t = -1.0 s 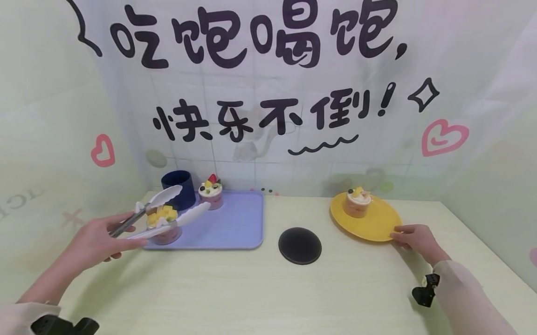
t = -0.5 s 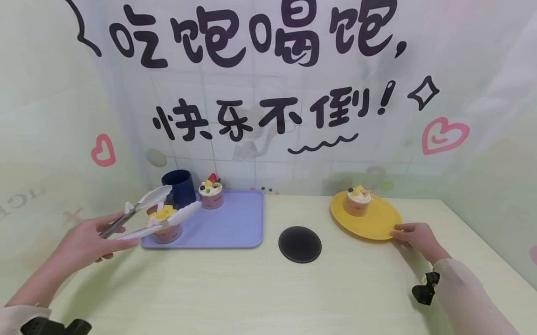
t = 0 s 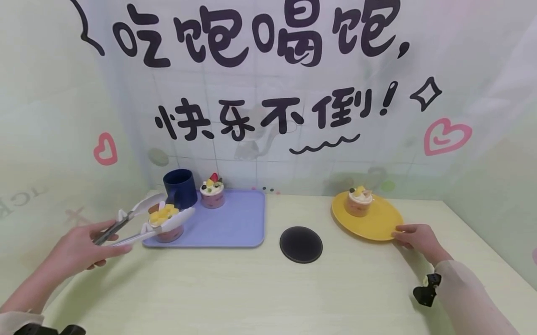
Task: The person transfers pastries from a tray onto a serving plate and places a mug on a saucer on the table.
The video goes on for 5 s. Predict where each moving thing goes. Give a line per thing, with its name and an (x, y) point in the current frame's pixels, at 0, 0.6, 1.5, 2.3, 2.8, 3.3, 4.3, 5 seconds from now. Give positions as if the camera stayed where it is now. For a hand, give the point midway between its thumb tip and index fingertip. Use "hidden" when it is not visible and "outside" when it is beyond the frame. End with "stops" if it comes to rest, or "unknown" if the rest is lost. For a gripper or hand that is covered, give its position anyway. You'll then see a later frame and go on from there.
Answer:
metal tongs with white tips: (141, 224) (139, 236) (142, 247) (141, 245) (140, 245) (139, 245) (144, 242) (158, 237)
mango-topped cupcake: (167, 222) (167, 222) (167, 222) (167, 222) (165, 221) (164, 221) (171, 216) (184, 212)
left hand: (117, 234) (117, 245) (120, 255) (122, 254) (120, 253) (121, 254) (126, 251) (138, 248)

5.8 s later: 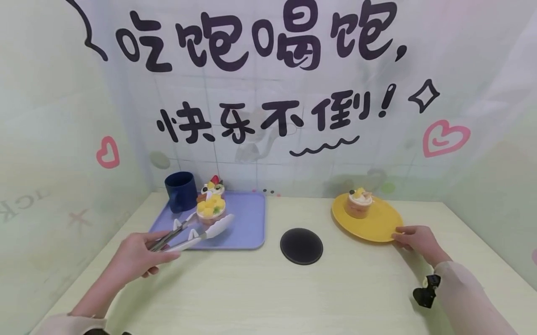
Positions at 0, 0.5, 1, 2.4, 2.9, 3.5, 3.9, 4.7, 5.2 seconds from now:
metal tongs with white tips: (187, 234) (204, 232) (218, 233) (252, 232) (263, 232) (273, 230) (286, 230) (302, 229) (309, 228)
mango-topped cupcake: (211, 211) (227, 211) (242, 211) (276, 214) (285, 215) (296, 215) (309, 214) (322, 215) (330, 214)
left hand: (169, 243) (186, 240) (200, 239) (236, 239) (245, 239) (256, 238) (269, 236) (283, 234) (290, 233)

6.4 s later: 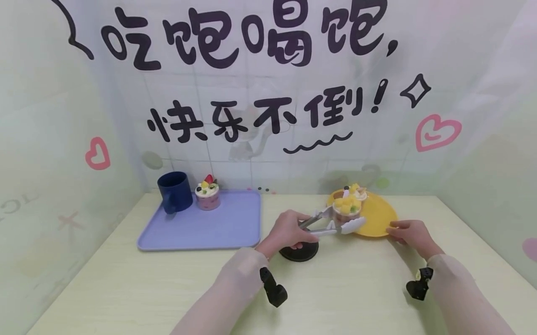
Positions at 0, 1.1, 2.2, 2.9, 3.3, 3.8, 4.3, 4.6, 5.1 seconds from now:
metal tongs with white tips: (328, 224) (346, 224) (357, 224) (359, 223) (361, 223) (360, 223) (357, 223) (355, 222) (350, 223)
mango-topped cupcake: (347, 210) (364, 211) (373, 211) stops
left hand: (309, 229) (328, 231) (339, 234) (343, 233) (345, 232) (345, 232) (341, 232) (339, 232) (333, 234)

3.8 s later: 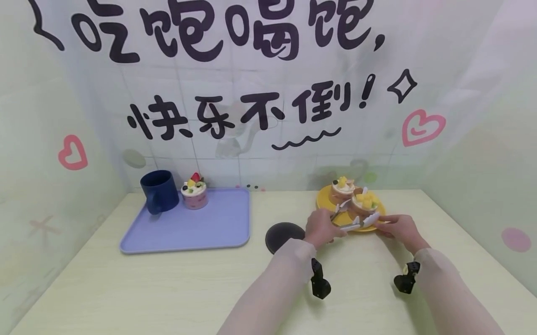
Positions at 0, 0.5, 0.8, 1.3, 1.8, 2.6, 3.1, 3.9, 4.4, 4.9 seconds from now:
metal tongs with white tips: (349, 220) (346, 219) (344, 219) (339, 220) (332, 222) (313, 223) (297, 221) (278, 216) (263, 214) (246, 212)
left hand: (334, 228) (330, 228) (328, 229) (322, 231) (317, 229) (293, 231) (278, 227) (259, 223) (243, 225) (228, 225)

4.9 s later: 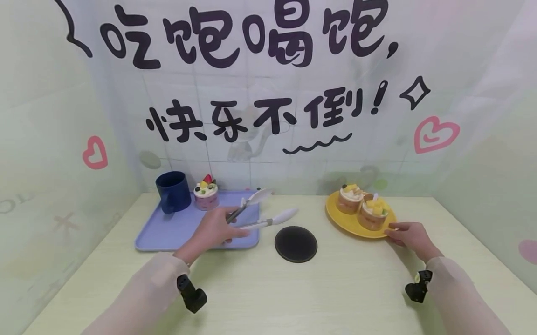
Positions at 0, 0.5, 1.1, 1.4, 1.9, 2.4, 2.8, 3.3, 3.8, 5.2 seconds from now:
metal tongs with white tips: (257, 214) (239, 214) (219, 212) (213, 210) (203, 204) (195, 200) (186, 198) (185, 200) (189, 203) (191, 211)
left hand: (239, 225) (221, 220) (202, 217) (196, 219) (186, 211) (178, 208) (171, 207) (171, 209) (176, 213) (178, 226)

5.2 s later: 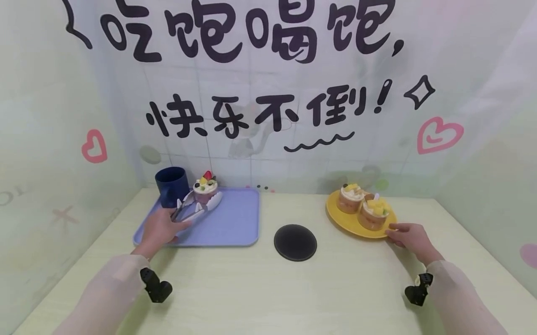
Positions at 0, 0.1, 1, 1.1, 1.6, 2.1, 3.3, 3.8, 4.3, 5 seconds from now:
metal tongs with white tips: (190, 207) (191, 208) (187, 208) (187, 207) (187, 208) (192, 207) (213, 210) (226, 212) (241, 216) (258, 220)
strawberry-topped cupcake: (206, 191) (206, 191) (203, 188) (204, 188) (206, 189) (213, 188) (235, 191) (247, 193) (264, 196) (280, 201)
left hand: (177, 223) (177, 223) (172, 215) (172, 215) (172, 216) (176, 216) (196, 219) (208, 219) (225, 223) (241, 226)

